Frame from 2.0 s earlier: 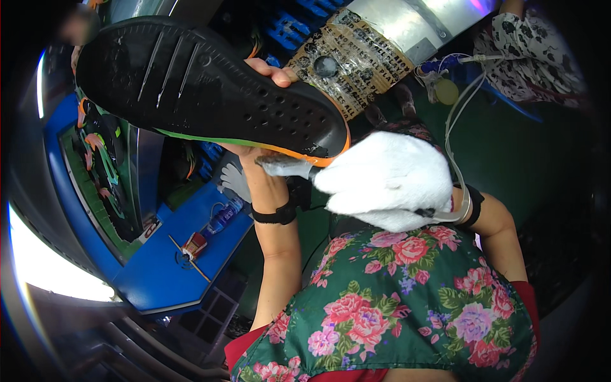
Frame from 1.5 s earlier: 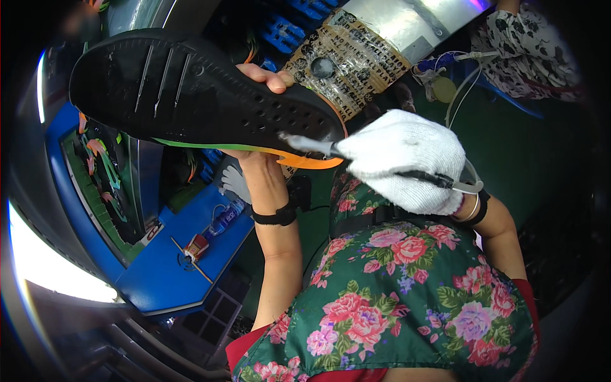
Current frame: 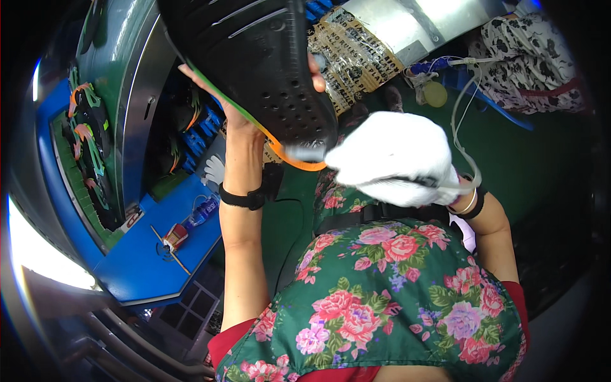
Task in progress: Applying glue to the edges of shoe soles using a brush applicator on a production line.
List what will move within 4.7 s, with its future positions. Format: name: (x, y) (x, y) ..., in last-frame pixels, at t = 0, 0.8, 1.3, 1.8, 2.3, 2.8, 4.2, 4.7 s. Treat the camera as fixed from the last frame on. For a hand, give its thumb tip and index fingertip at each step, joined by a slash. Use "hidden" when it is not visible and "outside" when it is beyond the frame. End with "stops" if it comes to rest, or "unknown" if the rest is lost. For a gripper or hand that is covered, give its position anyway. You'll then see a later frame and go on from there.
black shoe sole with orange and green trim: (260, 67) (329, 67) (318, 84) (297, 81) (296, 95) (287, 92) (237, 71) (228, 77)
glue brush applicator with tube: (346, 160) (341, 157) (369, 80) (365, 101) (323, 63) (253, 70) (302, 103) (305, 162)
left hand: (182, 76)/(294, 32) (269, 27)/(333, 50) (288, 79)/(319, 74) (247, 108)/(284, 98) (251, 110)/(304, 67) (264, 106)/(321, 75) (219, 94)/(286, 37) (208, 96)/(250, 29)
right hand: (357, 184)/(347, 178) (356, 187)/(334, 189) (364, 106)/(348, 89) (356, 122)/(344, 98) (337, 107)/(306, 75) (294, 115)/(243, 84) (320, 135)/(293, 119) (316, 179)/(291, 172)

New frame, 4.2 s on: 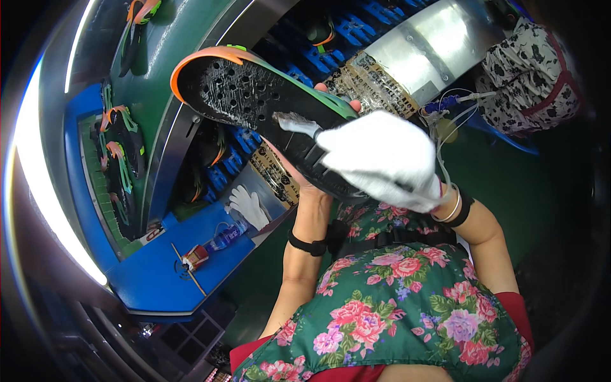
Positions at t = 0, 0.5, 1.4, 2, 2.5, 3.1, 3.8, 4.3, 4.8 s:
black shoe sole with orange and green trim: (277, 115) (272, 119) (274, 108) (306, 109) (340, 106) (347, 104) (331, 101) (217, 109) (160, 37)
glue brush applicator with tube: (336, 146) (337, 193) (353, 176) (359, 180) (368, 173) (363, 195) (366, 107) (406, 102) (391, 129)
left hand: (260, 133)/(318, 88) (253, 134)/(290, 80) (243, 134)/(300, 76) (245, 121)/(330, 79) (285, 98)/(331, 93) (287, 101)/(323, 94) (294, 113)/(335, 98) (174, 181)/(262, 95) (166, 102)/(147, 113)
right hand: (349, 172)/(330, 159) (345, 208)/(327, 200) (360, 201)/(344, 196) (368, 194)/(358, 188) (379, 201)/(362, 197) (384, 214)/(373, 211) (369, 117)/(361, 111) (410, 114)/(411, 105) (389, 136)/(381, 124)

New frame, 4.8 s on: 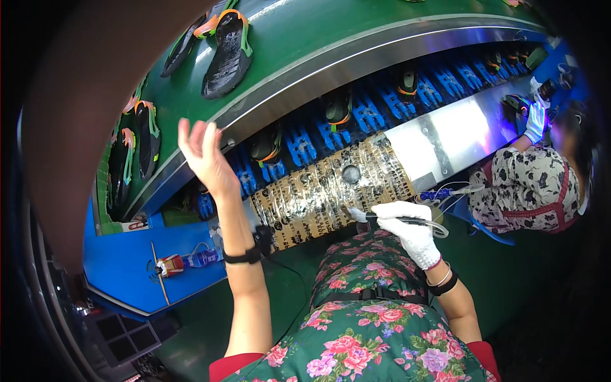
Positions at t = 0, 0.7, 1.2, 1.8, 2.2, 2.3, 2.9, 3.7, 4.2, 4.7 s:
black shoe sole with orange and green trim: hidden hidden hidden outside (356, 6) (324, 52) (336, 168) (357, 217) (345, 218) (336, 205)
glue brush applicator with tube: (384, 219) (382, 224) (380, 223) (440, 223) (445, 217) (442, 212) (416, 200) (394, 192) (378, 217) (356, 242)
left hand: (209, 126)/(183, 122) (149, 164)/(109, 191) (140, 152)/(108, 178) (427, 12)/outside (340, 26)/(330, 18) (297, 89)/(291, 76) (330, 190)/(342, 176) (310, 214)/(353, 187) (308, 223)/(341, 197) (307, 214)/(346, 198)
right hand: (381, 224)/(377, 213) (382, 228)/(379, 217) (379, 228)/(378, 218) (445, 227)/(446, 216) (448, 221)/(447, 210) (443, 218)/(443, 204) (423, 213)/(417, 194) (382, 228)/(379, 206) (365, 248)/(358, 236) (357, 254)/(353, 245)

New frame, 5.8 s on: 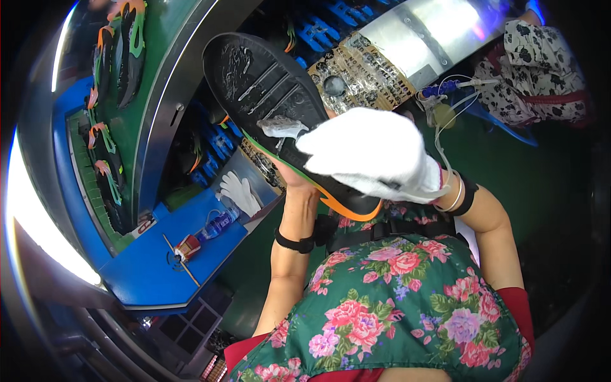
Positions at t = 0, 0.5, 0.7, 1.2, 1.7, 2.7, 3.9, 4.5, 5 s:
black shoe sole with orange and green trim: (284, 124) (271, 117) (267, 115) (258, 115) (250, 116) (242, 102) (233, 104) (245, 90) (243, 94)
glue brush applicator with tube: (323, 145) (326, 181) (332, 164) (336, 184) (348, 171) (356, 173) (347, 177) (364, 172) (362, 172)
left hand: (256, 141)/(309, 108) (235, 141)/(316, 108) (243, 139)/(306, 101) (210, 147)/(283, 88) (203, 145)/(276, 87) (213, 125)/(275, 93) (188, 146)/(275, 83) (201, 124)/(284, 74) (222, 106)/(275, 78)
right hand: (331, 179)/(310, 167) (333, 193)/(316, 189) (338, 189)/(321, 182) (342, 206)/(330, 201) (353, 190)/(345, 183) (358, 185)/(356, 179) (359, 203)/(348, 199) (367, 186)/(361, 177) (364, 187)/(354, 184)

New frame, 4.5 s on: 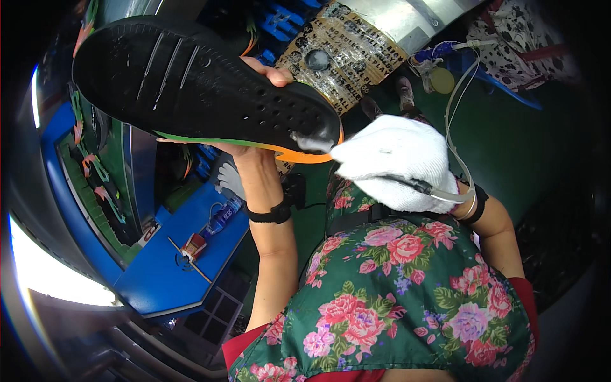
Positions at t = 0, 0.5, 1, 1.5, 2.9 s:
black shoe sole with orange and green trim: (205, 91) (206, 95) (239, 84) (283, 85) (323, 91)
glue brush applicator with tube: (353, 160) (350, 162) (352, 196) (352, 163) (379, 96)
left hand: (168, 137)/(244, 65) (187, 111)/(238, 70) (177, 112)/(266, 54) (194, 71)/(308, 33) (278, 65)/(339, 66)
right hand: (358, 176)/(350, 168) (354, 177)/(342, 177) (364, 207)/(354, 207) (359, 190)/(348, 188) (376, 106)/(365, 94)

